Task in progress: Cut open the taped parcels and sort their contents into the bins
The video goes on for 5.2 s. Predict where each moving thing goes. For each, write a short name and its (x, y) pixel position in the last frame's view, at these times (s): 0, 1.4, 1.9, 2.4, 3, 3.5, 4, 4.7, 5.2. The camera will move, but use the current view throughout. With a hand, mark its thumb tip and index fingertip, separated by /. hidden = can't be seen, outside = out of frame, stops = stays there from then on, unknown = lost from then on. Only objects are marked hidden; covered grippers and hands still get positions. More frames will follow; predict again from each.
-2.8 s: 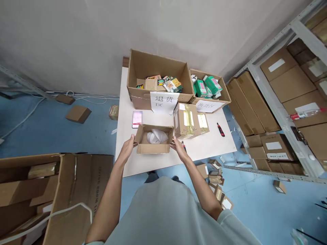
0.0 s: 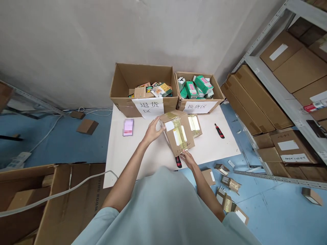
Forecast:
long taped cardboard parcel: (177, 132) (170, 144) (163, 151) (153, 154) (152, 155) (152, 149) (154, 147) (164, 142) (157, 145)
left hand: (166, 127)/(160, 117) (158, 148)/(152, 142) (150, 159)/(142, 151) (138, 171)/(130, 155) (130, 155)/(125, 149) (123, 163)/(131, 162) (130, 152)/(132, 150) (157, 156)/(154, 145) (143, 157)/(138, 150)
right hand: (181, 148)/(180, 151) (190, 143)/(190, 149) (181, 148)/(183, 154) (167, 159)/(169, 155) (168, 144)/(170, 141) (166, 159)/(167, 155) (170, 145)/(170, 142) (185, 142)/(186, 141) (177, 142)/(177, 143)

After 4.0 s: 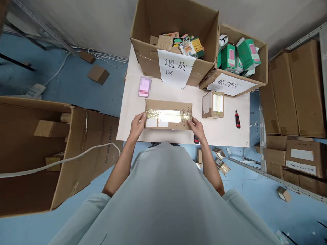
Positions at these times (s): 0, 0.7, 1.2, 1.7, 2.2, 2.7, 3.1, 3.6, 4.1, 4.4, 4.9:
long taped cardboard parcel: (168, 116) (178, 114) (171, 115) (156, 111) (169, 118) (168, 124) (166, 115) (174, 113) (165, 115) (175, 118) (182, 121)
red and black utility knife: (196, 140) (196, 140) (196, 140) (196, 140) (196, 140) (196, 140) (196, 140) (196, 140) (207, 129) (207, 127) (163, 122)
small taped cardboard parcel: (214, 105) (214, 105) (214, 105) (214, 105) (214, 105) (214, 105) (214, 105) (218, 103) (222, 101) stops
left hand: (146, 113)/(147, 112) (176, 126)/(174, 115) (158, 122)/(153, 114) (134, 122)/(132, 118) (148, 119)/(147, 119) (146, 125)/(145, 125) (152, 110)/(145, 103) (195, 111)/(195, 107) (146, 112)/(141, 108) (154, 117)/(151, 113) (163, 122)/(161, 119)
right hand: (188, 119)/(187, 116) (202, 120)/(201, 120) (194, 118)/(192, 119) (165, 115)/(166, 112) (192, 118)/(192, 121) (192, 125)/(191, 127) (197, 113)/(199, 112) (213, 110)/(222, 106) (193, 132)/(198, 127) (198, 130)/(201, 126) (173, 127)/(173, 121)

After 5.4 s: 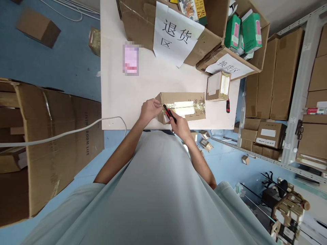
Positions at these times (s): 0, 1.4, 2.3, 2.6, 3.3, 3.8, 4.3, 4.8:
long taped cardboard parcel: (182, 108) (180, 108) (178, 104) (178, 104) (180, 105) (179, 105) stops
red and black utility knife: (170, 114) (162, 116) (164, 109) (162, 112) (175, 109) (168, 107) (191, 104) (213, 96)
left hand: (162, 108)/(161, 105) (157, 105)/(155, 104) (155, 97)/(152, 104) (155, 98)/(151, 102) (167, 106)/(163, 93) (163, 103)/(164, 92) (160, 102)/(163, 91) (162, 102)/(159, 86)
right hand: (171, 118)/(169, 110) (165, 126)/(164, 116) (164, 121)/(163, 109) (163, 124)/(160, 112) (178, 119)/(172, 110) (172, 111)/(164, 109) (194, 106)/(186, 104) (206, 103)/(197, 101)

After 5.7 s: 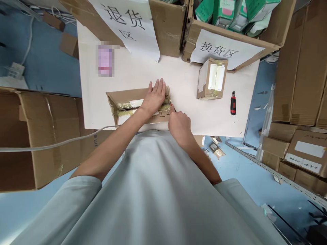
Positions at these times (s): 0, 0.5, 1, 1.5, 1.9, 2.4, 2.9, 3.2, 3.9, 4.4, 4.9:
red and black utility knife: (170, 108) (172, 112) (171, 114) (170, 109) (173, 114) (176, 120) (170, 112) (174, 116) (190, 117) (184, 109) (177, 100)
left hand: (167, 100)/(169, 82) (162, 109)/(167, 91) (160, 106)/(165, 97) (161, 107)/(166, 95) (159, 105)/(164, 99) (159, 102)/(167, 95) (160, 106)/(168, 94) (161, 103)/(168, 93) (176, 125)/(172, 92) (125, 108)/(104, 97) (122, 106)/(116, 95)

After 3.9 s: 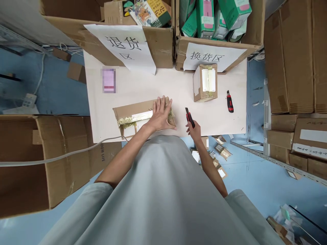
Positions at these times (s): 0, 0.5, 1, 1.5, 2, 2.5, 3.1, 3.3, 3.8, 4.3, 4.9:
long taped cardboard parcel: (144, 118) (140, 119) (146, 116) (140, 110) (125, 113) (126, 113) (154, 112) (152, 112) stops
red and black utility knife: (190, 118) (184, 112) (176, 104) (172, 105) (167, 113) (168, 113) (182, 104) (158, 116) (130, 124) (126, 125) (127, 129)
left hand: (177, 128)/(170, 98) (130, 118)/(111, 110) (127, 116)/(121, 108) (156, 117)/(151, 93) (112, 119)/(109, 97) (109, 121)/(105, 98) (128, 117)/(131, 110) (127, 106)/(128, 98) (134, 107)/(136, 101) stops

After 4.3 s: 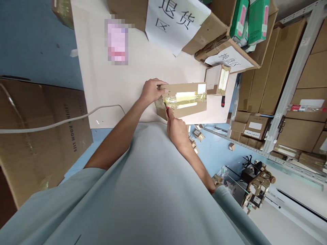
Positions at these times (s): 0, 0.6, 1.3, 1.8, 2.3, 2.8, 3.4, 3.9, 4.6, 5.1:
red and black utility knife: (167, 110) (167, 114) (168, 109) (171, 118) (182, 107) (177, 100) (208, 96) (215, 96) (208, 101) (208, 96)
left hand: (166, 91)/(168, 86) (166, 91)/(168, 86) (166, 91)/(168, 86) (165, 91)/(167, 85) (168, 97)/(169, 83) (173, 96)/(167, 83) (179, 96)/(165, 83) (176, 94)/(169, 81) (199, 98)/(200, 81) (198, 98)/(198, 87)
right hand: (170, 118)/(170, 107) (171, 124)/(170, 111) (170, 116)/(170, 105) (175, 127)/(173, 115) (186, 111)/(180, 103) (184, 100)/(178, 101) (210, 97)/(205, 92) (220, 99)/(215, 92) (211, 106)/(208, 98) (209, 107)/(207, 96)

